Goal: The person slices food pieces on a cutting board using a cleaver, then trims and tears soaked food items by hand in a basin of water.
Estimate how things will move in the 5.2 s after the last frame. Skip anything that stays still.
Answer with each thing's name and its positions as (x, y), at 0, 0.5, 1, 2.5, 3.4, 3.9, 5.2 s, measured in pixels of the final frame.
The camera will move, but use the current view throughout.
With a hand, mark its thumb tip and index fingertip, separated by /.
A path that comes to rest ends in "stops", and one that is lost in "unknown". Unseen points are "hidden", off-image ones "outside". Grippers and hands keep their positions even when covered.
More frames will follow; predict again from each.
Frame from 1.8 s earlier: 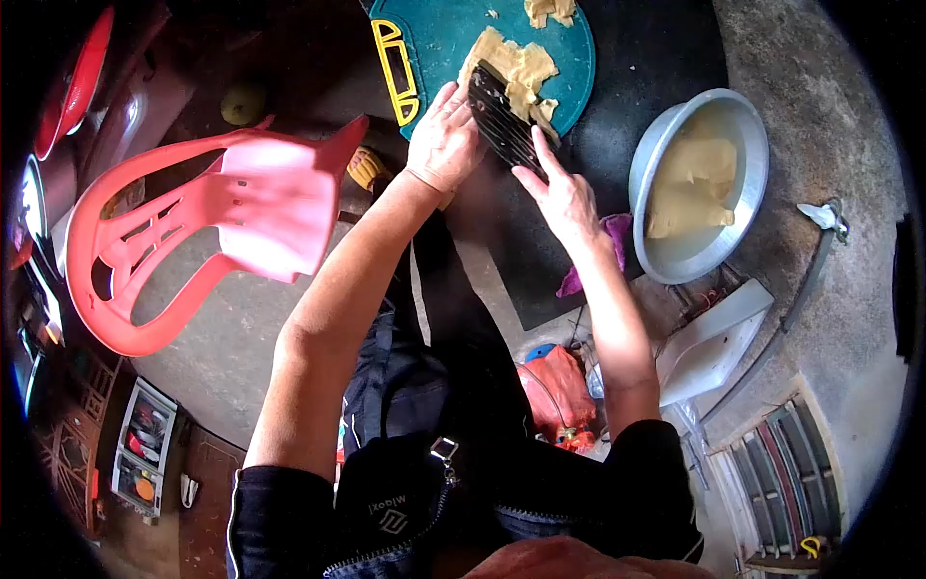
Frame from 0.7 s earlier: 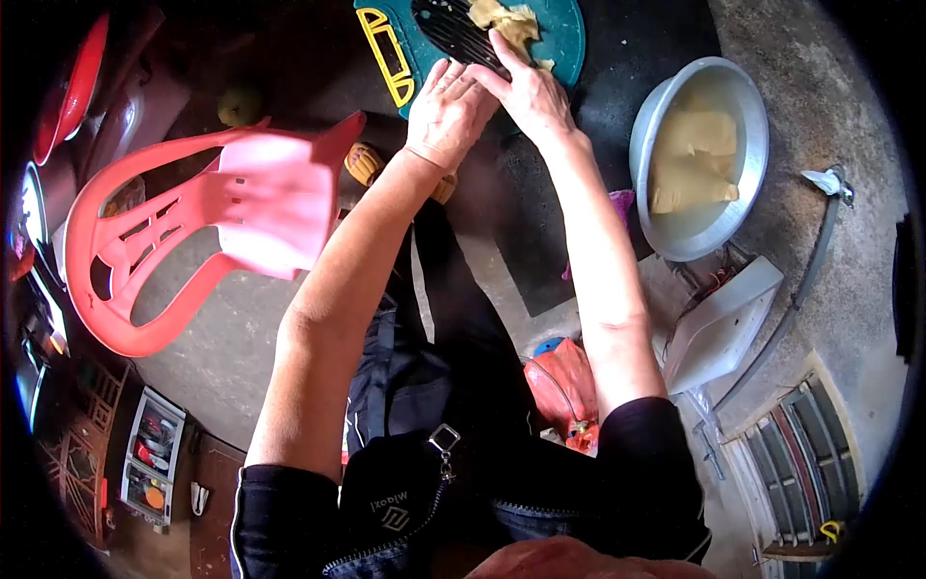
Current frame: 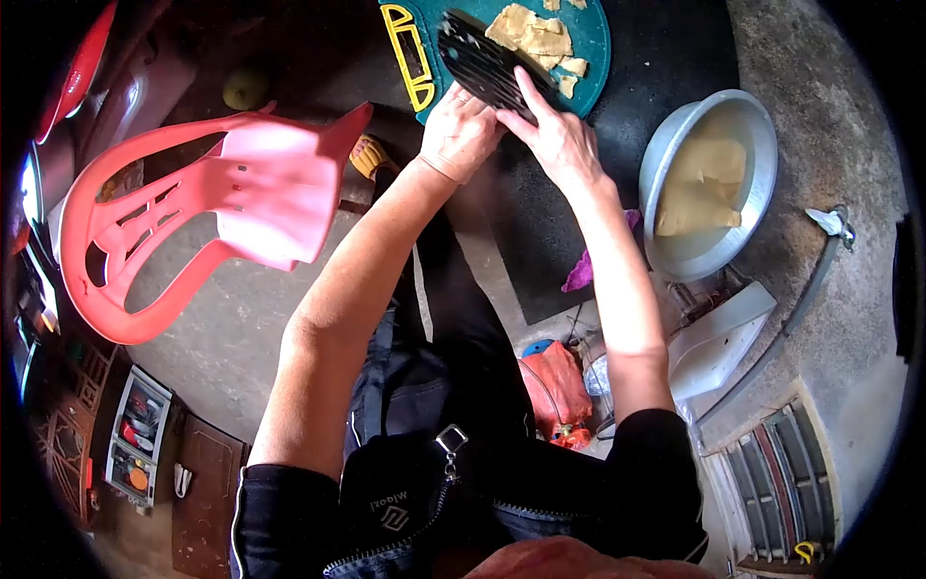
black ridged cleaver: (489, 65) (529, 25) (482, 66) (494, 93) (526, 40) (492, 102) (525, 28)
pale yellow food slab: (508, 38) (506, 66) (505, 47) (508, 59) (503, 75) stops
left hand: (502, 119)/(504, 104) (511, 110)/(517, 84) (500, 120)/(508, 100) (493, 128)/(500, 105) (498, 121)/(508, 97) (488, 133)/(496, 117) (498, 120)/(509, 101)
right hand: (505, 119)/(527, 69) (533, 49)/(525, 37) (504, 118)/(520, 67) (516, 145)/(537, 91) (549, 86)/(554, 63) (511, 152)/(529, 98) (540, 68)/(540, 51)

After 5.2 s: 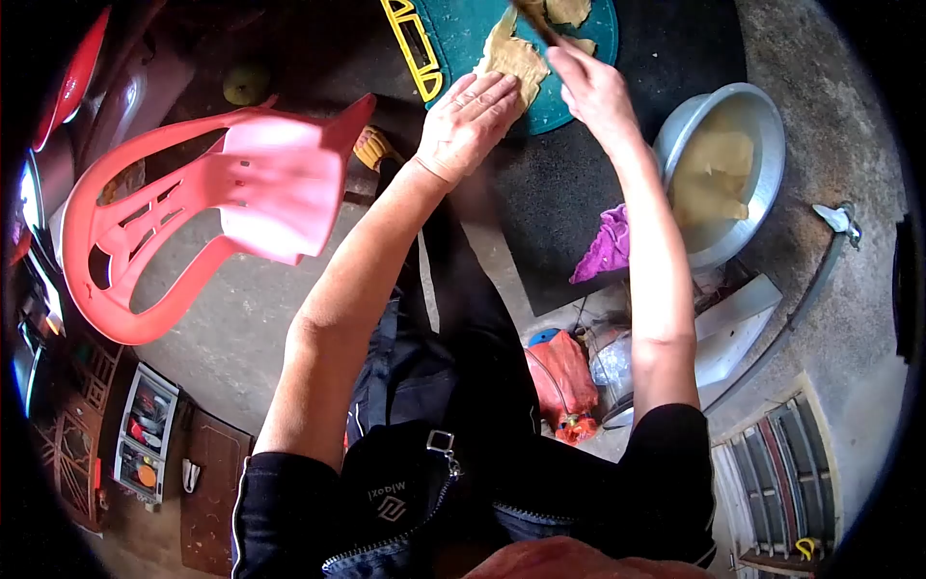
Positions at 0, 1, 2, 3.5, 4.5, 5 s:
black ridged cleaver: (532, 19) (492, 21) (638, 44) (515, 112) (553, 20) (597, 28)
pale yellow food slab: (511, 64) (507, 74) (502, 101) (516, 64) (505, 85) (503, 86)
pile of pale yellow food slices: (566, 10) hidden outside outside outside (592, 12)
left hand: (507, 112)/(517, 93) (507, 120)/(518, 103) outside (498, 137)/(512, 115) (493, 139)/(519, 104) (485, 128)/(505, 108)
right hand: (550, 60)/(548, 42) (516, 56)/(525, 27) (672, 91)/(639, 126) (548, 174)/(555, 119) (568, 73)/(571, 56) (615, 76)/(595, 77)

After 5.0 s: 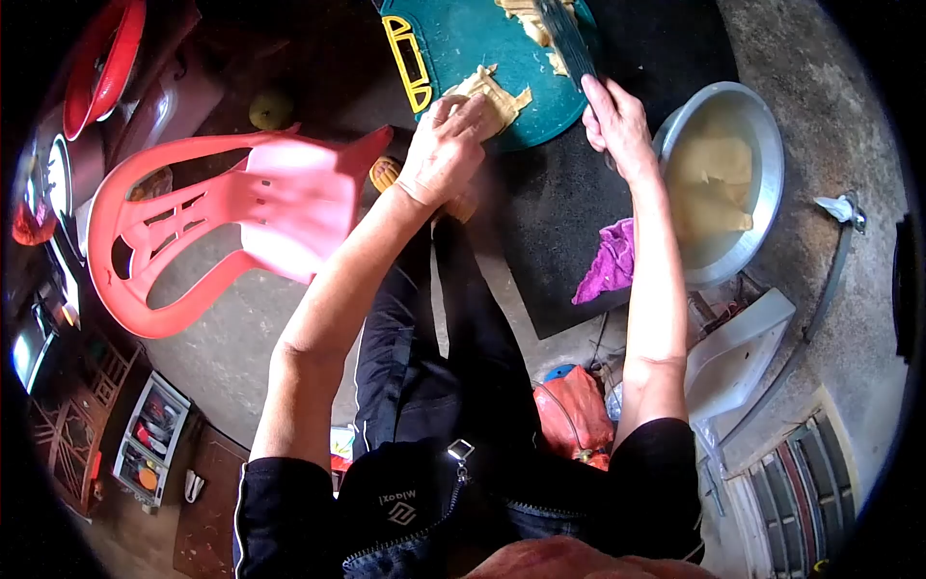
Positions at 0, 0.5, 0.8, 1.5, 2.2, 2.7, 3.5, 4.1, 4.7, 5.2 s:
black ridged cleaver: (567, 41) (555, 79) (566, 55) (520, 103) (513, 101) (482, 35) (475, 28) (473, 74) (508, 121) (478, 42)
pale yellow food slab: (489, 104) (492, 106) (493, 102) (508, 61) (509, 61) (493, 76) (496, 77) (503, 59) (502, 74) (493, 88)
left hand: (474, 144)/(491, 125) (470, 112)/(462, 93) (492, 91)/(479, 79) (502, 135)/(512, 109) (503, 134)/(514, 105) (505, 123)/(515, 98) (501, 122)/(516, 101) (500, 133)/(506, 119) (495, 146)/(506, 127) (498, 136)/(507, 112)
right hand: (586, 83)/(573, 89) (585, 111)/(576, 125) (592, 100)/(576, 104) (530, 158)/(548, 111) (530, 152)/(544, 105) (508, 78)/(517, 45) (492, 66)/(504, 31) (493, 119)/(506, 71) (520, 174)/(537, 123) (508, 87)/(515, 51)

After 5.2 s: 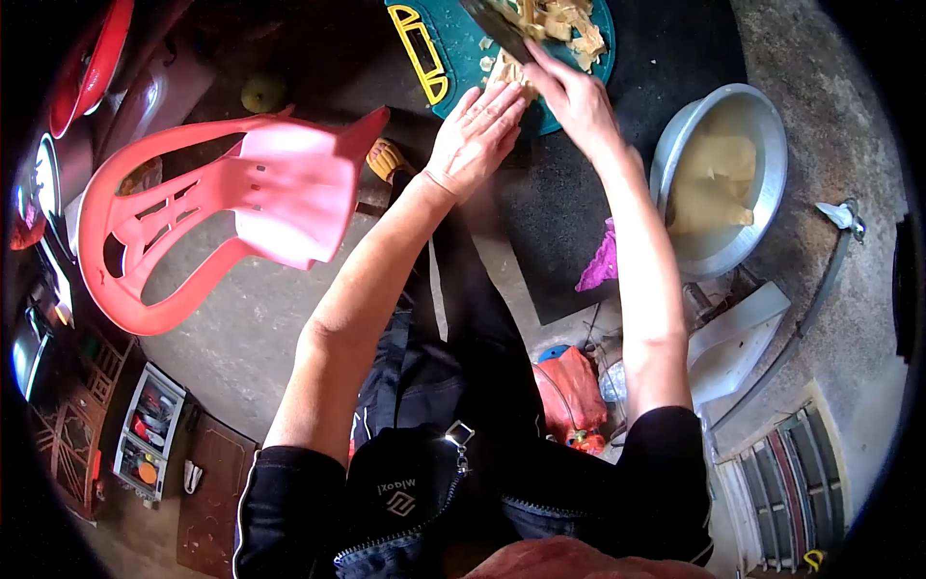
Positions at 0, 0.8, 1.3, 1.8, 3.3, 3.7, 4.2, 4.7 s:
black ridged cleaver: (498, 29) (505, 92) (496, 61) (472, 41) (472, 58) (505, 100) (502, 96) (505, 77)
pale yellow food slab: (509, 75) (501, 89) (496, 98) (499, 95) hidden (505, 54) stops
left hand: (512, 124)/(524, 101) (501, 148)/(511, 130) (497, 148)/(510, 131) (496, 140)/(517, 118) (486, 119)/(491, 111) (485, 118)/(498, 106) (485, 111)/(501, 96) (484, 105)/(497, 92)
right hand: (530, 78)/(535, 40) (529, 151)/(545, 104) (516, 119)/(530, 81) (506, 88)/(512, 48) (495, 105)/(510, 57) (521, 156)/(538, 106) (532, 150)/(542, 116) (533, 123)/(538, 104)

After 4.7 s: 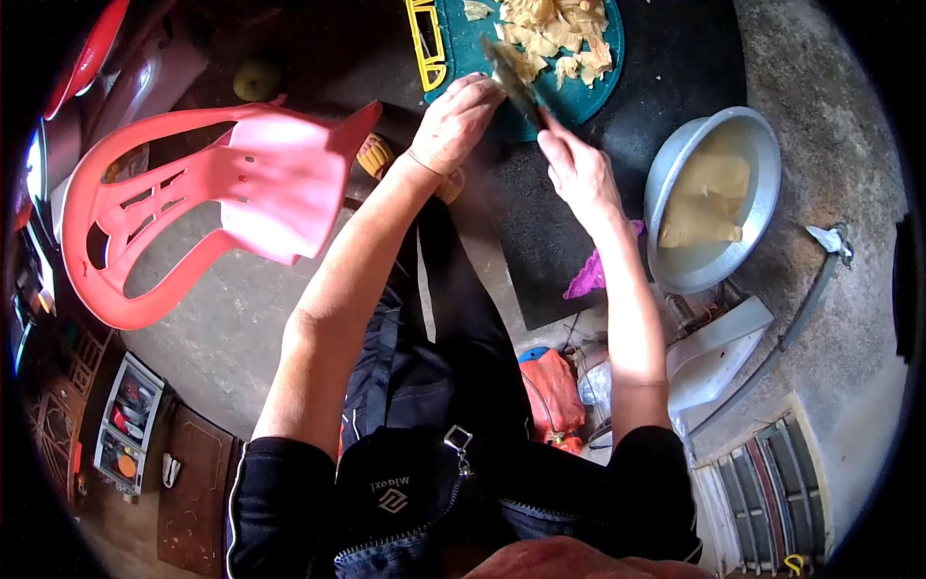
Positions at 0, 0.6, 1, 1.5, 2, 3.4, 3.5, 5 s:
black ridged cleaver: (514, 84) (601, 60) (601, 87) (603, 98) (552, 38) (611, 28) (597, 29) outside
pile of pale yellow food slices: (554, 29) (553, 2) outside (565, 27) outside hidden hidden hidden
left hand: (489, 110)/(504, 98) (506, 37)/(502, 26) (541, 10)/(589, 20) (592, 4)/outside (572, 29)/outside outside outside unknown
right hand: (540, 133)/(543, 113) (633, 106)/(607, 132) (616, 132)/(596, 149) (602, 133)/(585, 143) (529, 53)/(513, 68) (611, 67)/(599, 72) (599, 70)/(587, 74) outside

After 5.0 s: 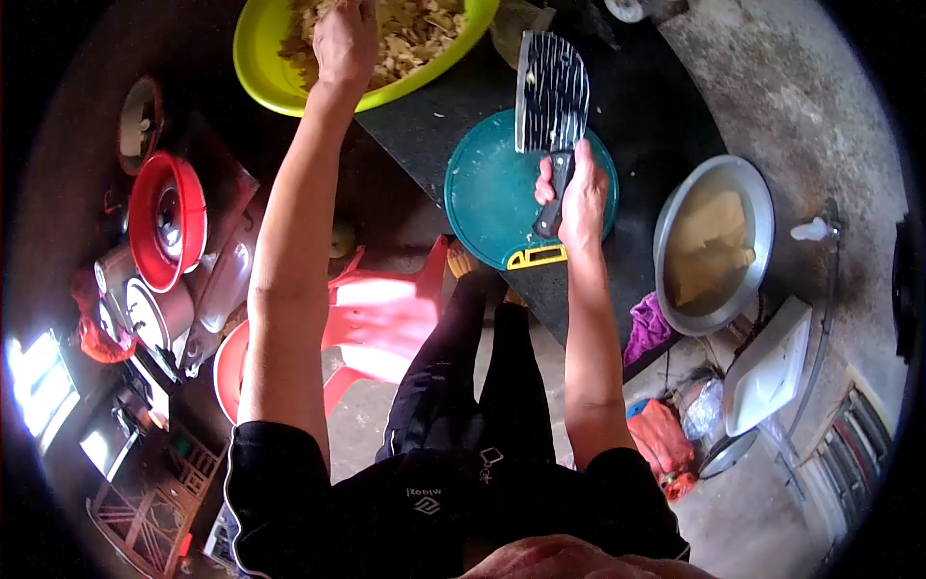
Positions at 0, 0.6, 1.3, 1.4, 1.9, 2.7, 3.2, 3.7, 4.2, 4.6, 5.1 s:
black ridged cleaver: (551, 96) (582, 191) (588, 213) stops
round metal basin: (713, 245) (713, 245) (713, 245) (713, 245) (713, 245) (698, 229) (687, 254) (689, 290) (695, 310) stops
folded pale yellow food piece: (709, 271) (709, 271) (711, 231) (705, 224) (728, 255) hidden hidden hidden (696, 372) (697, 399) (687, 395)
left hand: (379, 16)/outside (565, 276)/(571, 247) (699, 285)/(704, 261) (713, 272)/(713, 246) (745, 241)/(704, 214) (661, 256)/(652, 247) (638, 270)/(630, 271) (644, 329)/(636, 325) (685, 373)/(681, 346) (688, 395)/(686, 371) (671, 390)/(674, 372)
right hand: (581, 141)/(556, 163) (578, 246)/(594, 224) (704, 230)/(699, 231) (701, 222)/(694, 224) (704, 265)/(713, 258) (671, 317)/(675, 307) (648, 344)/(653, 342) (649, 369)/(660, 355) (688, 380)/(691, 354) (691, 406)/(693, 377) (672, 400)/(690, 370)

